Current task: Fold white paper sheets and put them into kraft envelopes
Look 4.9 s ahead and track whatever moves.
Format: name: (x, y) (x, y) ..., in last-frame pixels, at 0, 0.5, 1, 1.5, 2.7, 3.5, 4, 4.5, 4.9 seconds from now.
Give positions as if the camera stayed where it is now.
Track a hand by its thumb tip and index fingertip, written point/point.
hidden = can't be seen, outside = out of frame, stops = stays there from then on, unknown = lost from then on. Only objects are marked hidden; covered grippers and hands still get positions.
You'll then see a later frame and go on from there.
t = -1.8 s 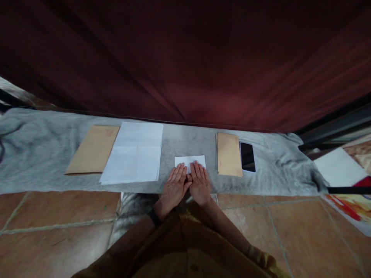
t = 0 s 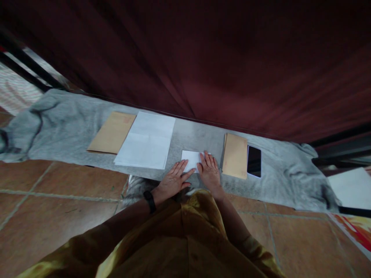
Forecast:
folded white paper: (195, 161) (194, 162) (194, 161) (196, 162) (200, 149) stops
kraft envelope: (113, 132) (113, 132) (113, 132) (113, 132) (113, 132) (113, 132) (106, 128) (97, 123) (145, 144)
left hand: (189, 185)/(195, 170) (193, 175)/(196, 163) (193, 172)/(198, 162) (192, 171)/(198, 162) (188, 174)/(192, 160) (105, 141)/(89, 139) unknown
right hand: (199, 165)/(200, 155) (201, 167)/(202, 156) (201, 167)/(203, 156) (205, 172)/(208, 161) (214, 151)/(211, 151) (212, 169)/(217, 160) (208, 172)/(212, 161) (209, 171)/(213, 160) (187, 168)/(189, 159)

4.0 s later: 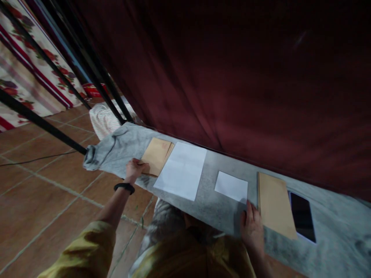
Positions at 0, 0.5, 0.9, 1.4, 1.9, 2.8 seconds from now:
kraft envelope: (157, 154) (156, 151) (186, 172) (198, 184) (202, 187) (206, 196)
right hand: (242, 214)/(247, 201) (243, 213)/(248, 200) (221, 204)/(221, 194) (215, 196)/(211, 193) (218, 196)/(215, 193) (226, 201)/(222, 197)

